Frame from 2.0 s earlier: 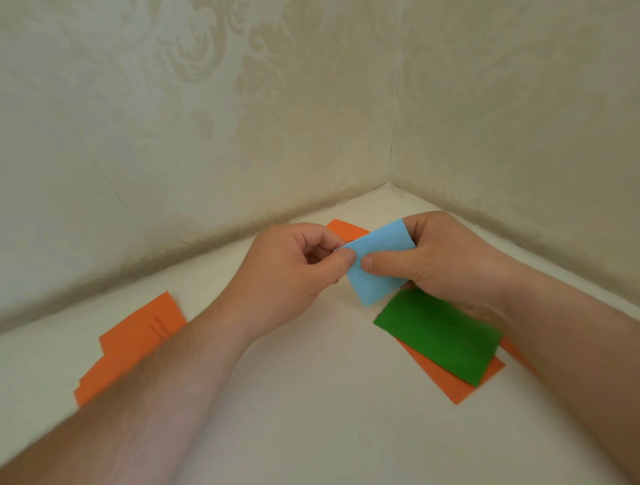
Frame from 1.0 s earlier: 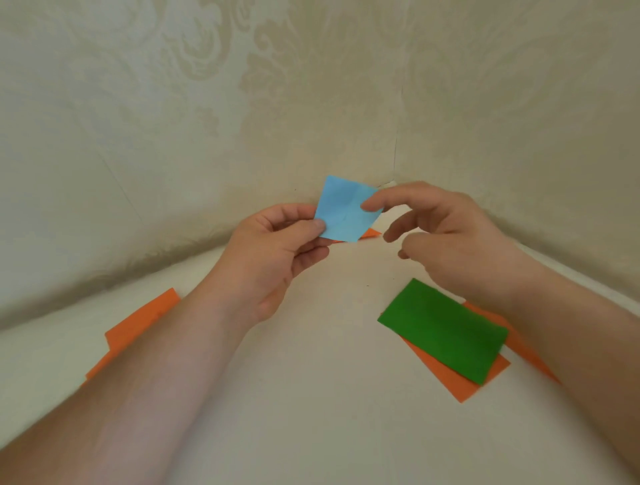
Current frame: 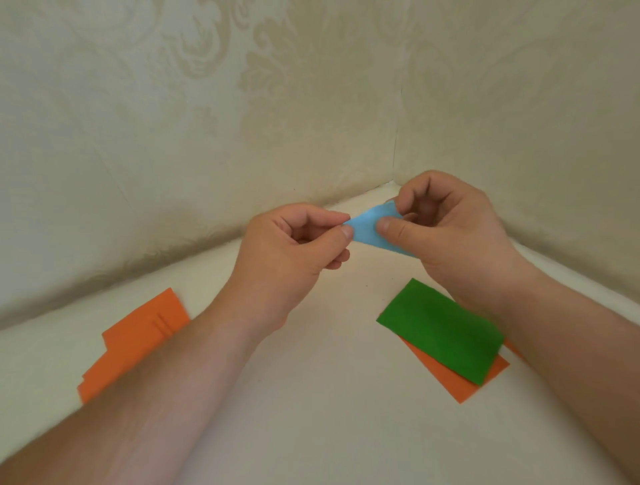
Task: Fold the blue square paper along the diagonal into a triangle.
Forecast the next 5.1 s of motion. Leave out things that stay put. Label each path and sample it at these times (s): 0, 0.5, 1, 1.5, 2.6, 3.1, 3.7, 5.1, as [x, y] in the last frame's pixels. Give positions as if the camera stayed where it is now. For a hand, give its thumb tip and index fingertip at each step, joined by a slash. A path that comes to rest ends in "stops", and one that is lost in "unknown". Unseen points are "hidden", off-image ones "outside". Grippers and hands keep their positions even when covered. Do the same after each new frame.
light blue paper: [380, 227] [371, 242] [366, 250] [365, 257] [368, 267] [369, 272] [357, 267] [392, 244]
left hand: [344, 231]/[345, 222] [352, 233]/[356, 226] [350, 239]/[362, 236] [353, 243]/[362, 244] [359, 234]/[364, 232] [358, 225]/[361, 228] [348, 230]/[358, 234] [361, 249]/[365, 260]
right hand: [380, 221]/[396, 211] [375, 231]/[372, 225] [364, 233]/[365, 234] [362, 241]/[370, 243] [369, 244]/[372, 248] [367, 248]/[371, 253] [358, 242]/[365, 253] [404, 191]/[407, 204]

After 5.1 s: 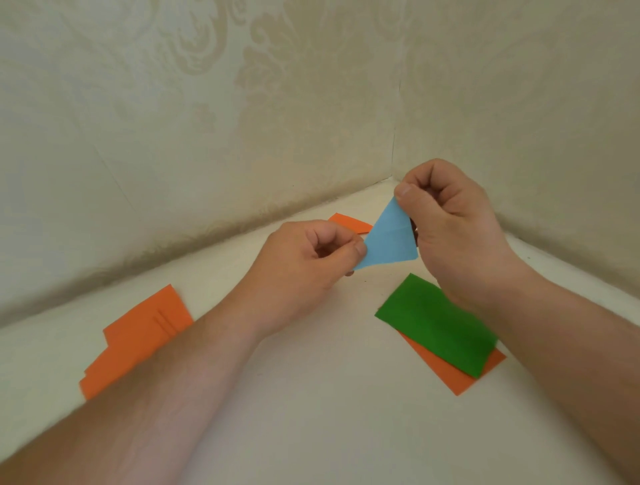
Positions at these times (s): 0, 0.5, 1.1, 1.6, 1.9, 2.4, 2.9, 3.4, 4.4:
light blue paper: [390, 239] [391, 227] [369, 227] [357, 220] [375, 234] [373, 275] [299, 208] [364, 225] [373, 231]
left hand: [359, 244]/[363, 256] [346, 228]/[342, 262] [376, 246]/[372, 229] [373, 243]/[360, 212] [391, 238]/[369, 229] [352, 243]/[360, 249] [256, 183]/[265, 189] [313, 220]/[332, 214] [339, 226]/[345, 223]
right hand: [402, 186]/[404, 200] [413, 182]/[417, 197] [386, 189]/[384, 200] [377, 200]/[368, 210] [376, 207]/[372, 221] [365, 246]/[361, 255] [396, 231]/[401, 242] [363, 228]/[358, 220] [356, 225]/[355, 228]

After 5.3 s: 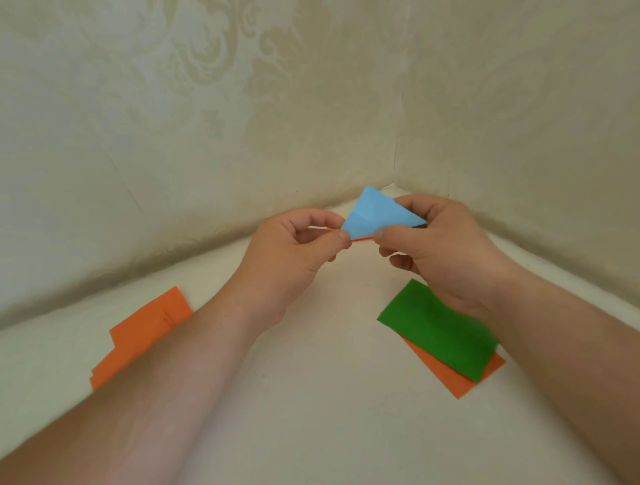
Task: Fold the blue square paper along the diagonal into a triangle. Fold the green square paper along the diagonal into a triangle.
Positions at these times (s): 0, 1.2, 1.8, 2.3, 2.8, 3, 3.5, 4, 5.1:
light blue paper: [378, 213] [378, 211] [364, 226] [359, 236] [356, 254] [365, 257] [358, 251] [364, 249] [372, 251]
left hand: [345, 234]/[348, 229] [342, 245]/[337, 258] [328, 243]/[321, 260] [329, 248]/[319, 265] [344, 263]/[359, 238] [353, 260]/[355, 255] [342, 230]/[343, 244] [354, 241]/[355, 237] [346, 252]/[359, 250]
right hand: [374, 238]/[370, 219] [391, 236]/[392, 242] [410, 235]/[406, 239] [392, 242]/[393, 252] [394, 250]/[367, 231] [381, 256]/[363, 240] [375, 224]/[359, 228] [370, 242]/[363, 236] [456, 189]/[422, 186]

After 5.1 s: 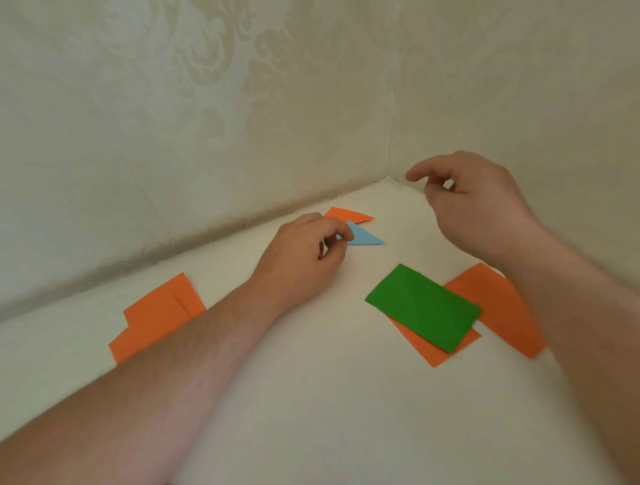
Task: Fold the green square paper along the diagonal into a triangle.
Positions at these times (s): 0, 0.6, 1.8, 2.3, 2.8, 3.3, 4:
green paper: [424, 306] [428, 312] [360, 191] [345, 196] [352, 202] [354, 201] [363, 197]
left hand: [338, 239]/[351, 238] [425, 324]/[405, 266] [335, 192]/[326, 165] [335, 200]/[330, 175] [342, 205]/[345, 191] [337, 195]/[349, 196] [348, 201]/[350, 188]
right hand: [440, 178]/[408, 176] [432, 242]/[423, 230] [384, 194]/[385, 182] [401, 197]/[395, 145] [387, 226]/[363, 189] [368, 217]/[365, 204] [381, 202]/[387, 198]

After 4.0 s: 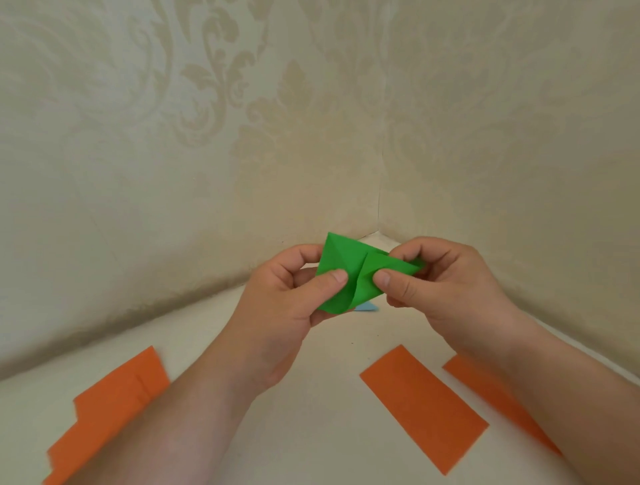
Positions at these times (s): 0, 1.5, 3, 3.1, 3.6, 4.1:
green paper: [358, 272] [367, 293] [358, 287] [358, 285] [360, 291] [363, 300]
left hand: [342, 276]/[343, 258] [357, 287]/[352, 273] [341, 278]/[342, 267] [340, 276]/[338, 262] [340, 279]/[337, 252] [344, 286]/[341, 252]
right hand: [378, 281]/[385, 276] [375, 288]/[378, 230] [367, 281]/[374, 290] [367, 282]/[375, 289] [379, 289]/[392, 286] [384, 274]/[387, 275]

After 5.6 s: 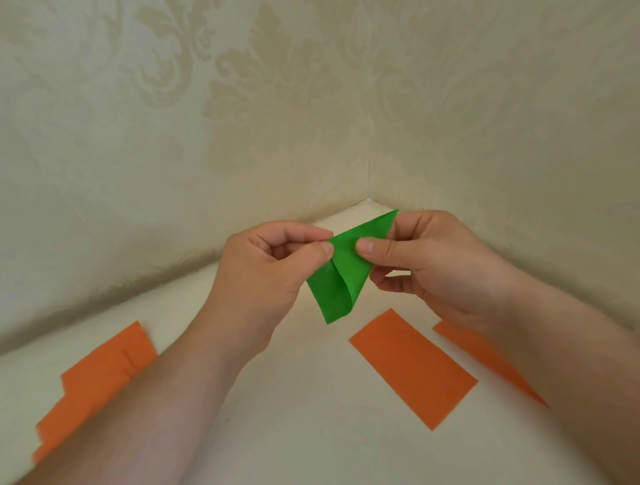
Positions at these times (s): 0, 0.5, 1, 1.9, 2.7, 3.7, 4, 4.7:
green paper: [346, 265] [352, 263] [347, 260] [333, 248] [350, 265] [339, 239] [340, 236] [342, 225]
left hand: [328, 247]/[332, 237] [329, 250]/[339, 257] [326, 246]/[335, 257] [308, 234]/[316, 244] [329, 249]/[340, 256] [314, 236]/[319, 243] [313, 239]/[317, 247] [347, 254]/[326, 224]
right hand: [353, 251]/[362, 258] [357, 250]/[357, 257] [350, 257]/[363, 277] [350, 268]/[355, 289] [357, 250]/[368, 253] [353, 268]/[356, 259] [366, 247]/[366, 237] [373, 239]/[381, 219]

